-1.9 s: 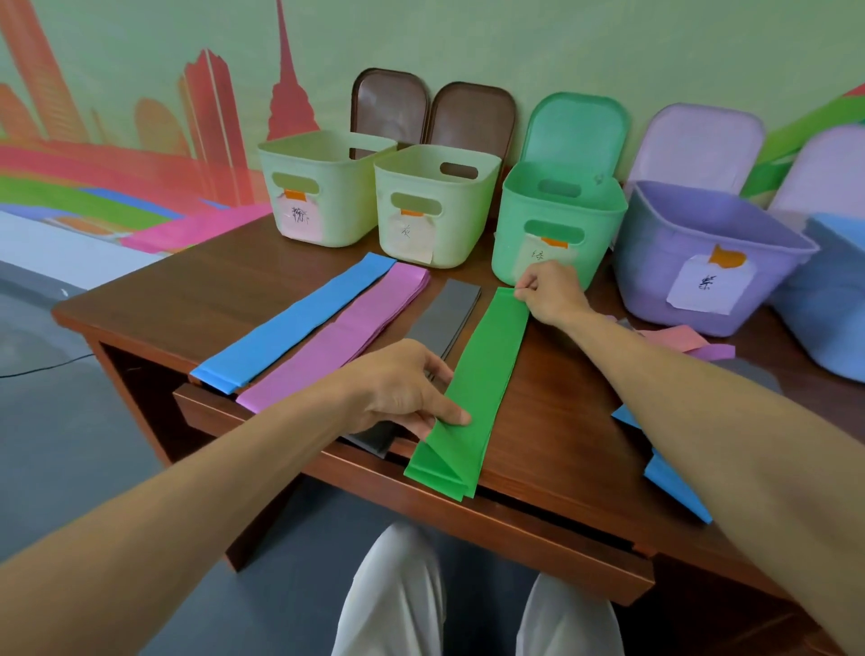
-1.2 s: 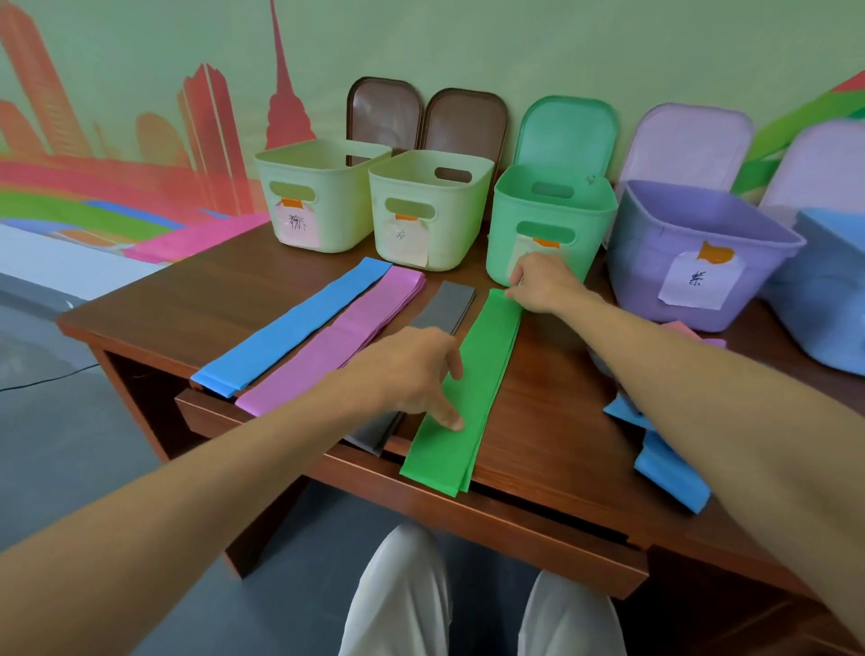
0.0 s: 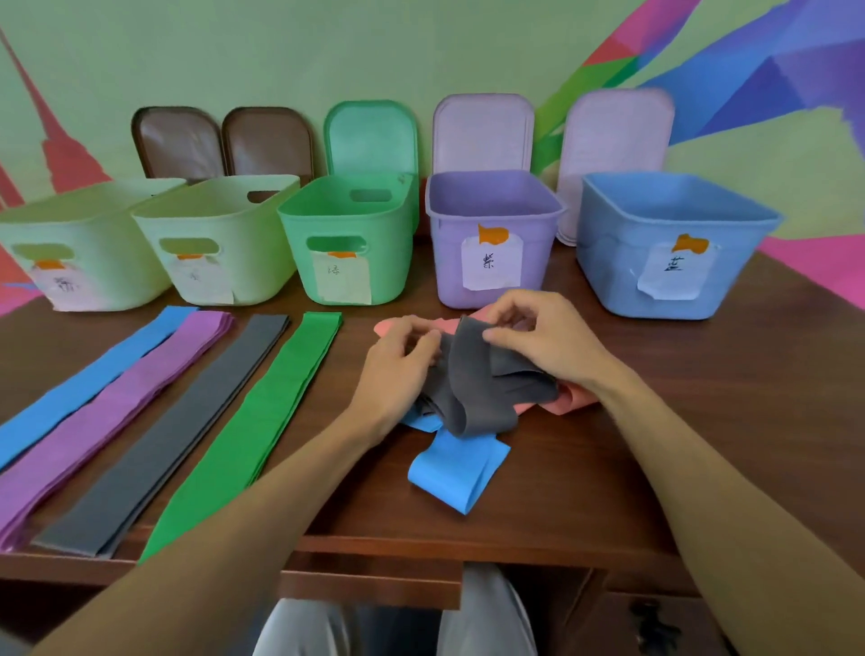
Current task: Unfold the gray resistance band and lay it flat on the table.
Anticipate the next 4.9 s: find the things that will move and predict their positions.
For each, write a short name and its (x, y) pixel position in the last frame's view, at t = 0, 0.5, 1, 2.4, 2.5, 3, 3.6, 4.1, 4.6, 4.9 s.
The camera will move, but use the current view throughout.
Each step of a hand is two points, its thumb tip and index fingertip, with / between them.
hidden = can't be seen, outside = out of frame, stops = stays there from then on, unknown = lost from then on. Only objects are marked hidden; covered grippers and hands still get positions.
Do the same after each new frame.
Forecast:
gray resistance band: (473, 381) (513, 336) (518, 267) (168, 392) (163, 399) (173, 409) (189, 419) (176, 434) stops
gray resistance band: (531, 387) (531, 387) (531, 387) (531, 387) (531, 387) (531, 387) (531, 387) (531, 387) (531, 387) (478, 377)
left hand: (433, 330)/(445, 336) (493, 383)/(464, 385) (482, 279)/(462, 285) (147, 416)/(154, 425) (138, 423)/(142, 430) (143, 429)/(135, 433) (158, 444)/(147, 412) (227, 388)/(235, 377) (424, 361)/(427, 370) (439, 382)/(439, 375)
right hand: (483, 335)/(488, 328) (578, 273)/(575, 267) (592, 269)/(597, 262) (287, 281)/(297, 274) (271, 292)/(282, 286) (263, 312)/(272, 313) (268, 315)/(280, 312) (288, 311)/(295, 312) (495, 309)/(493, 312) (482, 342)/(481, 339)

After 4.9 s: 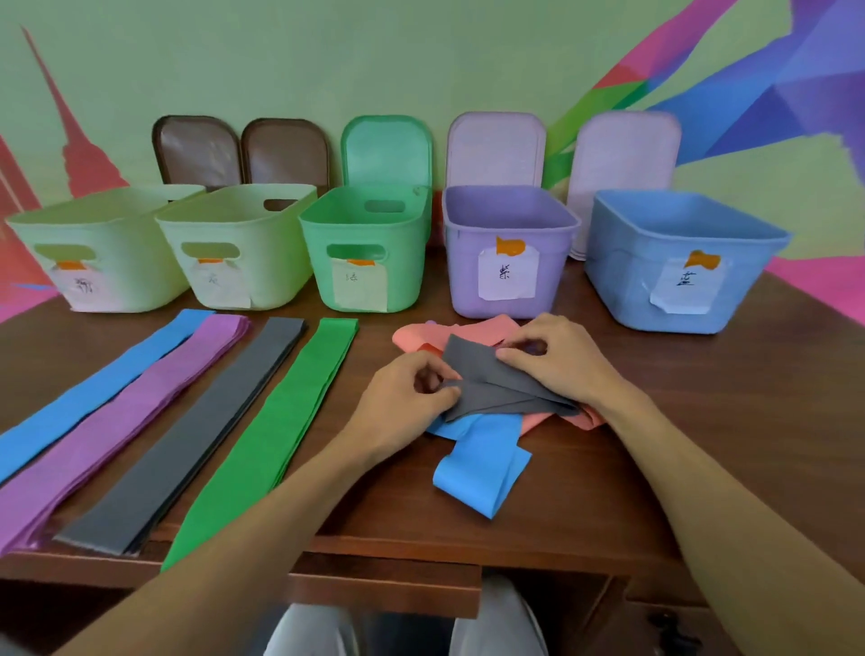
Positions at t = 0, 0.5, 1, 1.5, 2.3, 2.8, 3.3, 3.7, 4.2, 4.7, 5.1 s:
gray resistance band: (497, 384) (525, 378) (524, 378) (530, 343) (425, 205) (359, 222) (207, 306) (212, 389) (237, 403) (245, 415) (204, 419)
left hand: (457, 389)/(458, 382) (451, 381)/(456, 386) (483, 326)/(465, 356) (483, 243)/(474, 251) (468, 192)/(458, 190) (367, 249)/(368, 288) (141, 338)/(161, 359) (143, 420)/(153, 415) (179, 429)/(185, 409) (184, 434)/(173, 399) (178, 450)/(183, 419)
right hand: (498, 351)/(496, 348) (521, 337)/(525, 335) (524, 332)/(526, 331) (492, 254)/(490, 238) outside (460, 1)/(469, 6) (333, 184)/(328, 176) (285, 293)/(286, 290) (284, 314)/(288, 314) (284, 319)/(297, 307) (313, 314)/(313, 313)

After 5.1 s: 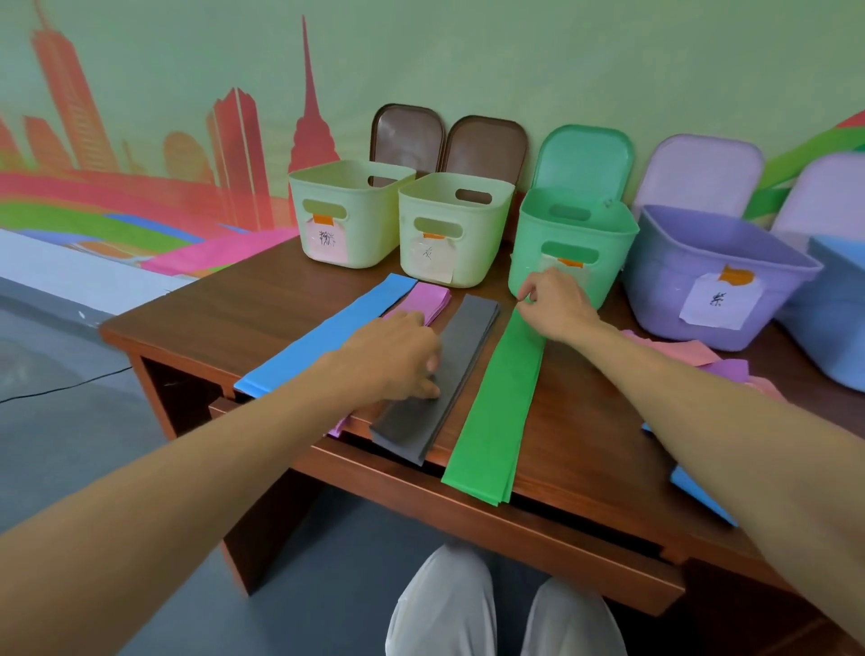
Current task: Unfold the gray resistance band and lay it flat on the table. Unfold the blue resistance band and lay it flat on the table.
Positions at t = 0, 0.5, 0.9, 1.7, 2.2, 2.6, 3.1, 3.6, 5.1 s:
blue resistance band: (695, 490) (695, 490) (704, 455) (726, 420) (766, 401) (790, 396) (673, 303) (422, 285) (342, 339)
left hand: (443, 390)/(438, 366) (664, 405)/(668, 401) (675, 435)/(695, 399) (714, 345)/(725, 361) (749, 414)/(751, 411) (797, 391)/(799, 387) (680, 296)/(676, 307) (400, 296)/(410, 303) (320, 333)/(301, 324)
right hand: (524, 301)/(520, 300) (680, 321)/(673, 321) (732, 364)/(729, 359) (763, 343)/(761, 344) (854, 335)/(855, 332) outside (773, 239)/(791, 239) (525, 216)/(528, 212) (412, 274)/(415, 273)

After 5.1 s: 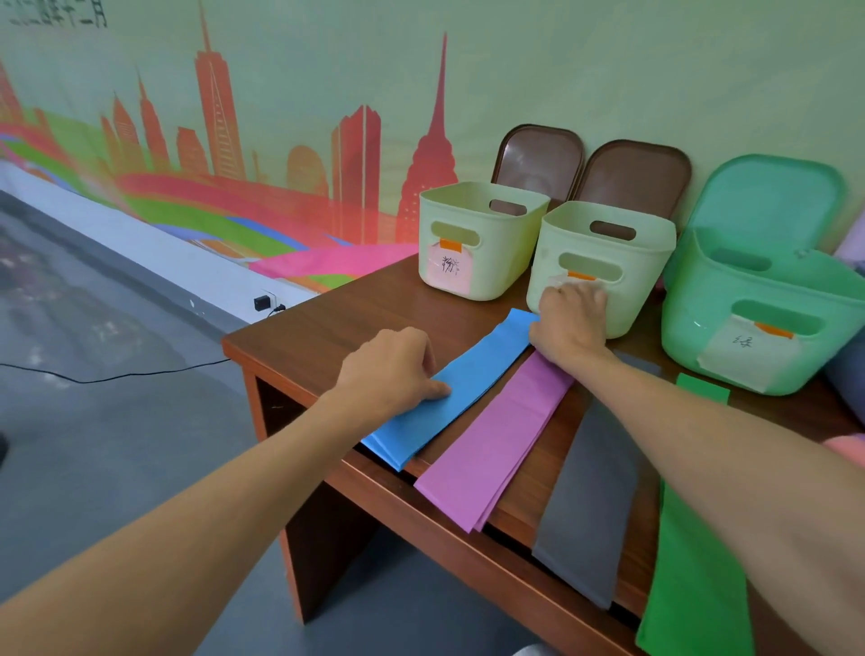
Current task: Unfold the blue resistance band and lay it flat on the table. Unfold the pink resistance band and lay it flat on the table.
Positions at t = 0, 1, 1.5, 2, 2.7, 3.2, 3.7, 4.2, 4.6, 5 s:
pink resistance band: outside outside outside outside outside outside outside outside outside (799, 412)
left hand: (450, 383)/(427, 368) outside outside outside outside outside outside outside outside (696, 391)/(691, 409)
right hand: (546, 318)/(549, 317) outside outside outside outside outside outside outside outside (859, 303)/outside

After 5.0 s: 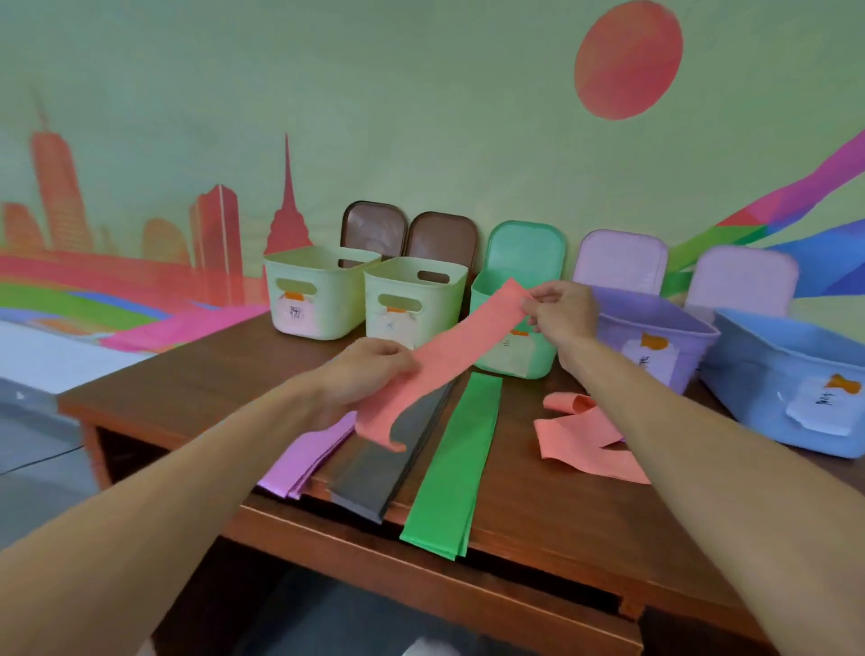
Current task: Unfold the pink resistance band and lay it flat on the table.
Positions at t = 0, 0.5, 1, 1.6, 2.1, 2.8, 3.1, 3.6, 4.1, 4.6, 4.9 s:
pink resistance band: (442, 358) (285, 356) (256, 381) (291, 378) stops
pink resistance band: (577, 444) (577, 444) (577, 444) (577, 444) (577, 444) (578, 440) (583, 437) (608, 420) (607, 421) (600, 408) (507, 376)
left hand: (419, 365)/(422, 378) (261, 364)/(269, 378) (228, 381)/(229, 380) (282, 364)/(290, 357) (514, 386)/(530, 384) (562, 409)/(562, 407) (576, 417)/(572, 405) (584, 416)/(577, 423) (594, 443)/(612, 420) (584, 433)/(595, 433) (493, 394)/(495, 402)
right hand: (523, 305)/(524, 298) (378, 306)/(377, 298) (337, 339)/(334, 344) (354, 338)/(348, 340) (533, 367)/(530, 369) (624, 413)/(617, 406) (630, 409)/(628, 410) (681, 386)/(680, 384) (693, 383)/(684, 380) (687, 333)/(690, 331) (606, 295)/(605, 299)

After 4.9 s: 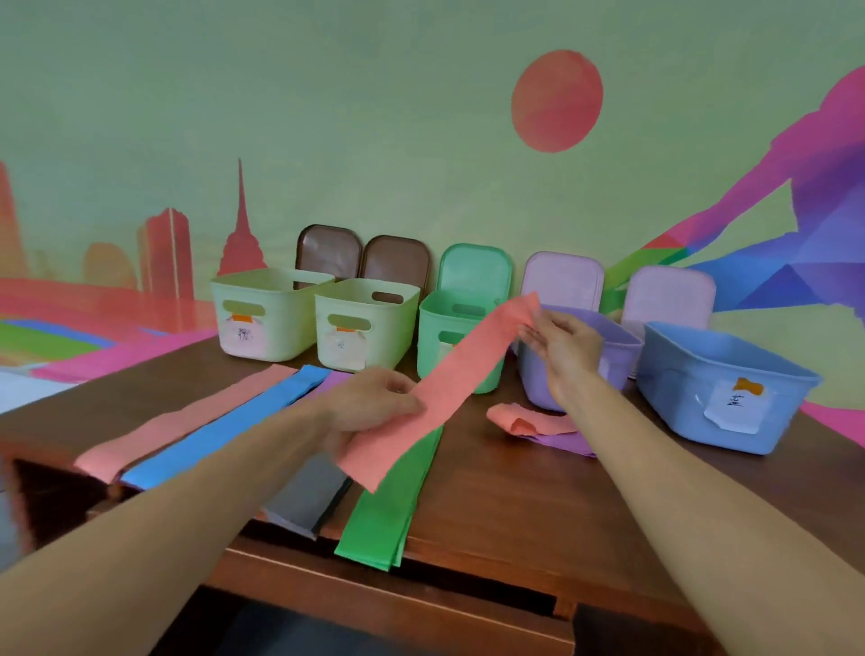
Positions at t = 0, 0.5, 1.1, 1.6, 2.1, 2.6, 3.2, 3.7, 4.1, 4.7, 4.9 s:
pink resistance band: (443, 388) (276, 390) (211, 409) (214, 424) (216, 403) stops
pink resistance band: (527, 421) (527, 421) (527, 421) (527, 421) (527, 421) (527, 421) (521, 429) (514, 433) (520, 433) (548, 426) (557, 429)
left hand: (428, 405)/(430, 413) (243, 391)/(242, 406) (163, 399)/(166, 412) (170, 414)/(162, 418) (176, 402)/(165, 391) (359, 383)/(361, 387) (514, 417)/(505, 394) (528, 424)/(506, 398) (536, 441)/(527, 404) (551, 455)/(535, 427) (544, 430)/(543, 430)
right hand: (535, 309)/(534, 313) (367, 319)/(370, 317) (290, 344)/(287, 345) (289, 358)/(289, 365) (281, 352)/(281, 354) (410, 378)/(408, 379) (580, 413)/(575, 415) (588, 415)/(593, 426) (595, 419)/(597, 420) (640, 396)/(639, 394) (654, 402)/(651, 400)

